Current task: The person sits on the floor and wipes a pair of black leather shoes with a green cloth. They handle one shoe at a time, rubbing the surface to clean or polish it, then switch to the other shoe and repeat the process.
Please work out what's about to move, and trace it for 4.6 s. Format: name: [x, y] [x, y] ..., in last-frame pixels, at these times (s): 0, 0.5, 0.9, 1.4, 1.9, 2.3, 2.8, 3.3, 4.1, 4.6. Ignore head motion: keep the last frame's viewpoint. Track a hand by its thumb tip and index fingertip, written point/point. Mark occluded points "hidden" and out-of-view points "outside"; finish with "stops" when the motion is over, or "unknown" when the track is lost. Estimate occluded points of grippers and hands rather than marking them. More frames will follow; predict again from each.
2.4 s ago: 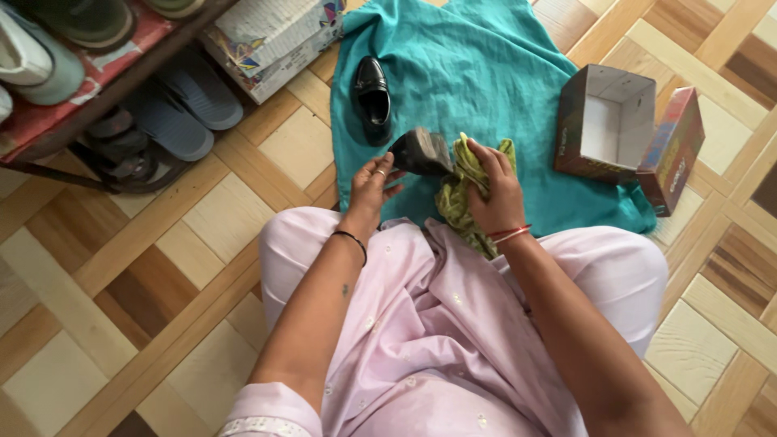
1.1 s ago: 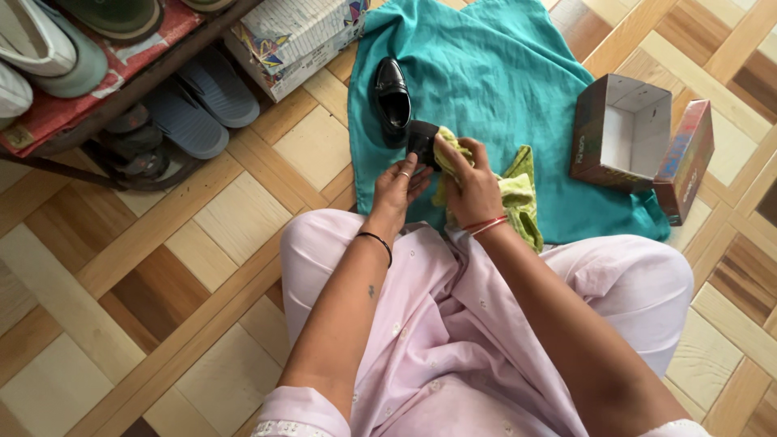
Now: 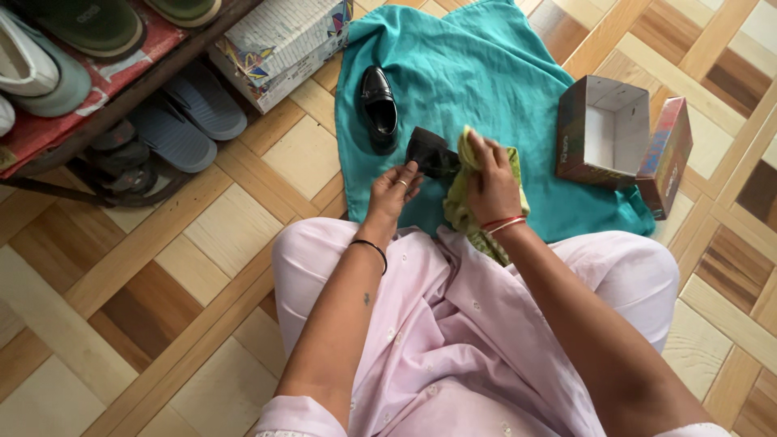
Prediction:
black leather loafer: [435, 155] [428, 148] [431, 163] [426, 194] [442, 187] [441, 189] [440, 194] [433, 196] [458, 170] [462, 162]
green patterned cloth: [481, 199] [484, 198] [474, 203] [482, 214] [488, 220] [485, 216] [480, 219] [483, 219] [497, 211] [504, 210]
left hand: [413, 166]/[416, 174] [414, 177]/[419, 171] [417, 174]/[425, 175] [410, 178]/[415, 179] [415, 170]/[420, 166] [419, 162]/[424, 158] [424, 181]/[416, 185] [427, 173]/[421, 189] [433, 161]/[451, 168] [433, 159]/[453, 166]
right hand: [477, 175]/[468, 134] [447, 182]/[418, 158] [449, 180]/[429, 174] [468, 195]/[443, 186] [503, 200]/[487, 180] [482, 205]/[472, 182] [482, 203]/[475, 182] [482, 208]/[473, 185] [510, 176]/[502, 142] [500, 180]/[492, 146]

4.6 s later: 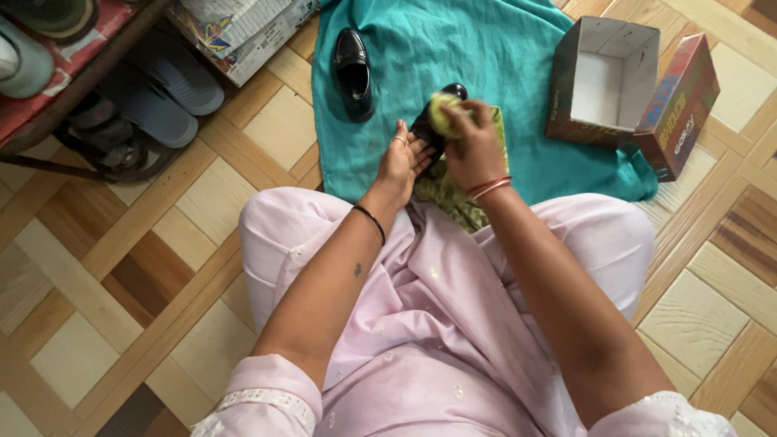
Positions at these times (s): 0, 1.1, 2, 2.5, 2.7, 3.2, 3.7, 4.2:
black leather loafer: [432, 124] [410, 135] [407, 146] [406, 146] [405, 144] [406, 141] [405, 144] [403, 149]
left hand: [398, 123]/[426, 128] [396, 133]/[405, 139] [395, 161]/[397, 152] [397, 155]/[385, 144] [397, 155]/[385, 143] [393, 159]/[386, 143] [399, 153]/[387, 143] [399, 155]/[383, 139]
right hand: [455, 140]/[441, 105] [447, 145]/[438, 123] [431, 166]/[408, 141] [426, 157]/[405, 123] [426, 151]/[407, 127] [423, 149]/[399, 136] [422, 134]/[401, 117] [409, 136]/[388, 129]

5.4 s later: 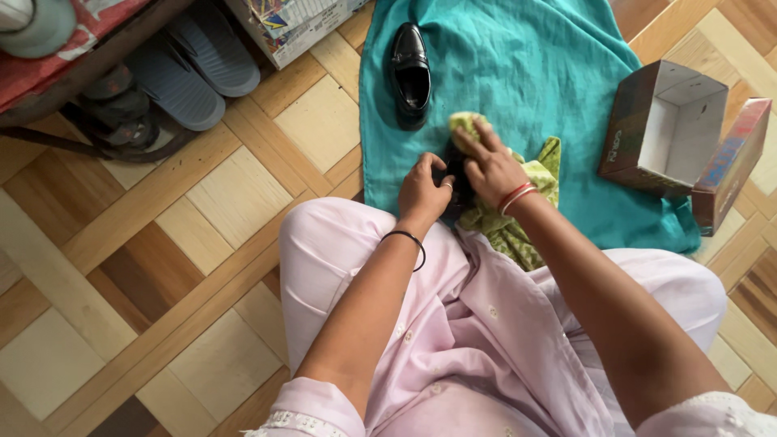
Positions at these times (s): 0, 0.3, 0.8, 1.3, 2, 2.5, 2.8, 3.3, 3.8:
black leather loafer: [454, 174] [457, 172] [467, 170] [473, 162] [470, 182] [464, 188] [480, 193] [479, 174] [480, 173]
green patterned cloth: [510, 204] [514, 192] [516, 204] [509, 216] [508, 215] [520, 211] [520, 221] [527, 204] [516, 209]
left hand: [452, 177]/[439, 167] [452, 178]/[439, 168] [462, 185]/[446, 171] [472, 187]/[452, 182] [425, 155]/[438, 185] [434, 155]/[438, 182] [453, 167]/[453, 180] [479, 219]/[461, 191] [479, 204]/[441, 201]
right hand: [468, 166]/[460, 129] [463, 181]/[467, 131] [471, 193]/[497, 166] [488, 163]/[514, 157] [515, 162]/[514, 140] [497, 182]/[488, 156] [526, 179]/[524, 158] [493, 202]/[479, 168] [520, 186]/[518, 157]

